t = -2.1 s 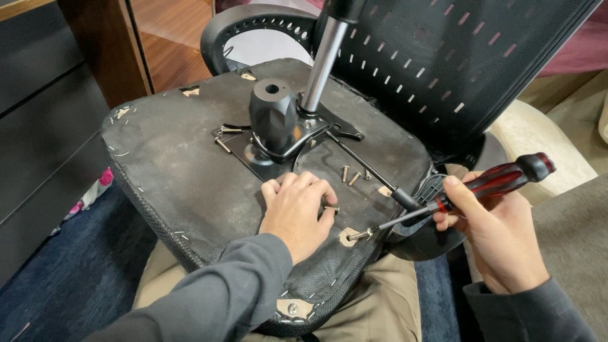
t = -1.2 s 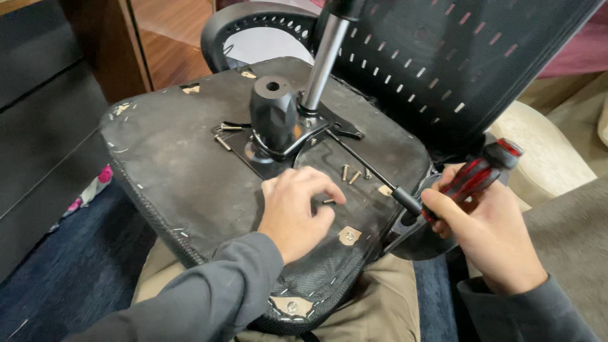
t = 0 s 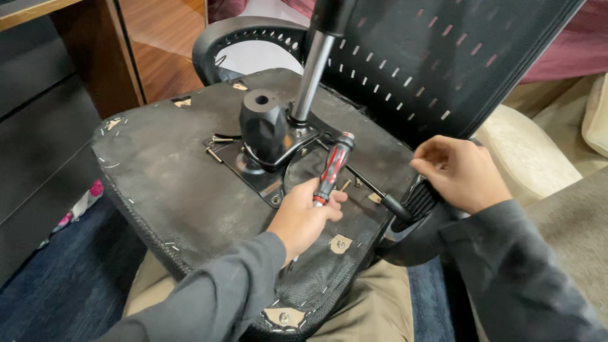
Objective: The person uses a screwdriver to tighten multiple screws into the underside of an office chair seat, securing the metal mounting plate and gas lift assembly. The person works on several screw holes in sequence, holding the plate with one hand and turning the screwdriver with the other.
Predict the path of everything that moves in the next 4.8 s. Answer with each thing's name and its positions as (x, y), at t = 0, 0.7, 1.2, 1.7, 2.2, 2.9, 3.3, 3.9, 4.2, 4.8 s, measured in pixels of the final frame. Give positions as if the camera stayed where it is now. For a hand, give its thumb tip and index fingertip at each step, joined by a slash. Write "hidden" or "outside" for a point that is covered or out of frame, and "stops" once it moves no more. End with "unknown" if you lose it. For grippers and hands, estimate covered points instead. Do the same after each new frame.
red and black screwdriver: (326, 185) (325, 178) (348, 193) (342, 191) (349, 195) (459, 169) (451, 178) (451, 180) (449, 179) (444, 176)
black office chair: (297, 136) (348, 143) (372, 139) (340, 146) stops
brass-colored screw: hidden hidden hidden (381, 218) hidden hidden (380, 226) (381, 225) (397, 230) (386, 227)
left hand: (337, 212)/(338, 203) (316, 210)/(331, 198) (342, 224)/(347, 219) (345, 224)/(350, 216) (353, 223)/(359, 216) (369, 184)/(360, 162) (348, 228)/(351, 226) (354, 227)/(376, 223) (354, 225)/(373, 221) (346, 205)/(348, 200)
right hand: (418, 166)/(419, 158) (447, 184)/(447, 189) (447, 199)/(449, 204) (393, 219)/(381, 218) (386, 226)/(384, 209) (482, 148)/(463, 149) (459, 164)/(454, 161) (458, 172)/(459, 161) (453, 183)/(451, 155) (435, 180)/(438, 162)

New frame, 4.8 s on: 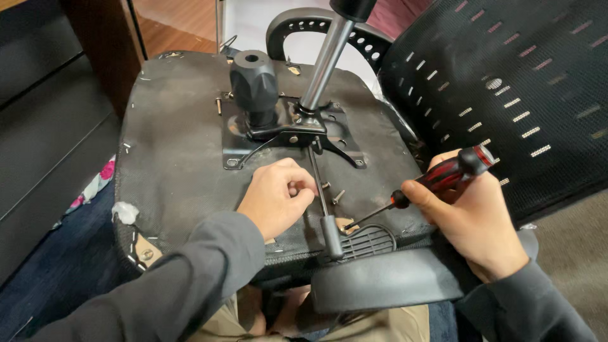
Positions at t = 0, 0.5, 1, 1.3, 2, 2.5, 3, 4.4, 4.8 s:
left hand: (308, 194)/(313, 190) (322, 235)/(348, 225) (321, 235)/(335, 226) (320, 234)/(343, 226) (322, 233)/(340, 227) (322, 233)/(346, 223) stops
right hand: (412, 189)/(423, 170) (405, 195)/(408, 171) (405, 195)/(407, 177) (411, 195)/(418, 173) (421, 201)/(426, 177) (406, 199)/(411, 184) (405, 197)/(423, 179) (405, 200)/(426, 178) (409, 197)/(419, 176)

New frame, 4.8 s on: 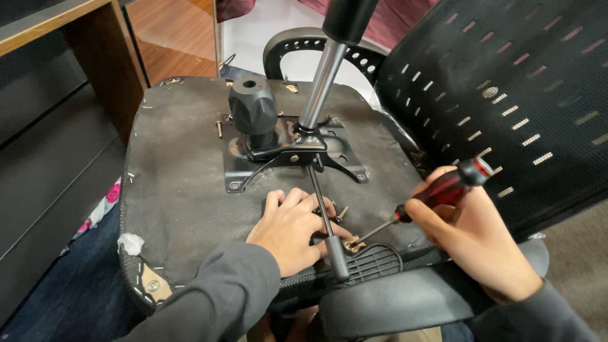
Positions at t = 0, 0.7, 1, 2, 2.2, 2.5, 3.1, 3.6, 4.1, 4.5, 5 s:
right hand: (414, 209)/(423, 187) (418, 210)/(427, 181) (413, 213)/(423, 187) (409, 210)/(415, 192) (414, 207)/(416, 187) (417, 212)/(416, 184) (419, 207)/(427, 186) (411, 211)/(419, 182) (417, 204)/(428, 191) (418, 198)/(427, 199) (422, 194)/(428, 204)

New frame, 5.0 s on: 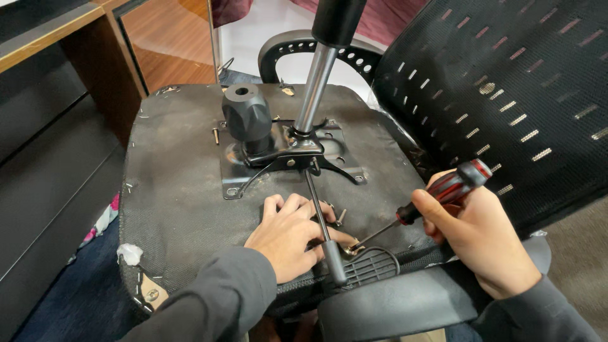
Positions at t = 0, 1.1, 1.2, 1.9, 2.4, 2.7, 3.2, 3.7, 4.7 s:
red and black screwdriver: (427, 201) (472, 210) (471, 197) (416, 118) (313, 160) (294, 211) (323, 210) (273, 194) (285, 192)
black office chair: (302, 146) (295, 147) (286, 146) (244, 135) (245, 126) (265, 132) (260, 127) (261, 126) (270, 127)
brass-colored screw: hidden hidden hidden (289, 183) (263, 200) (228, 193) (222, 206) (215, 221) (213, 187)
left hand: (322, 254)/(349, 243) (293, 221)/(304, 204) (289, 223)/(303, 203) (281, 191)/(289, 180) (259, 188)/(256, 191) (227, 182)/(216, 187) (207, 198)/(208, 197) (216, 213)/(223, 202) (221, 192)/(222, 187)
right hand: (417, 196)/(424, 206) (442, 203)/(468, 201) (443, 191)/(470, 184) (398, 113)/(423, 100) (286, 162)/(298, 140) (279, 219)/(295, 217) (308, 214)/(323, 201) (255, 198)/(275, 196) (262, 195)/(281, 203)

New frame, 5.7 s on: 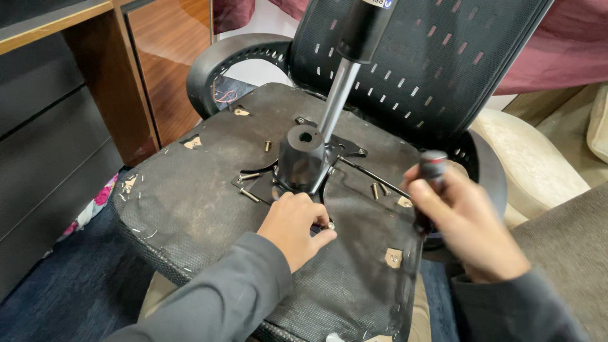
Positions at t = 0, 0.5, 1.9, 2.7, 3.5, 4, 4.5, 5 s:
red and black screwdriver: (427, 201) (401, 202) (387, 185) (380, 181) (385, 196) (393, 193) (391, 194) (385, 193)
left hand: (332, 234)/(322, 228) (328, 234)/(321, 227) (315, 232)/(315, 224) (309, 229)/(319, 220) stops
right hand: (411, 188)/(406, 181) (412, 195)/(411, 183) (382, 190)/(392, 172) (366, 186)/(382, 177) (360, 194)/(382, 187) (381, 192)/(395, 183) (379, 193)/(387, 173) (371, 204)/(376, 184)

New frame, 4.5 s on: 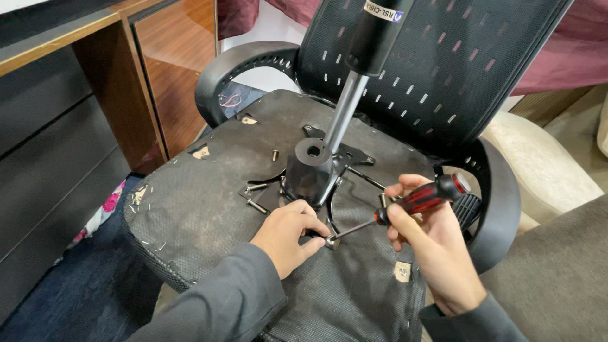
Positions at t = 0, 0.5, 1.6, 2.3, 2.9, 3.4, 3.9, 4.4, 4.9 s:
red and black screwdriver: (405, 208) (399, 207) (399, 202) (396, 198) (398, 206) (397, 201) (388, 201) (401, 201) (393, 203)
right hand: (393, 206)/(400, 185) (384, 218)/(388, 197) (388, 211)/(395, 183) (380, 201)/(393, 180) (375, 210)/(387, 203) (374, 205)/(381, 185) (382, 208)/(388, 194) (390, 208)/(391, 180) (391, 210)/(401, 188)

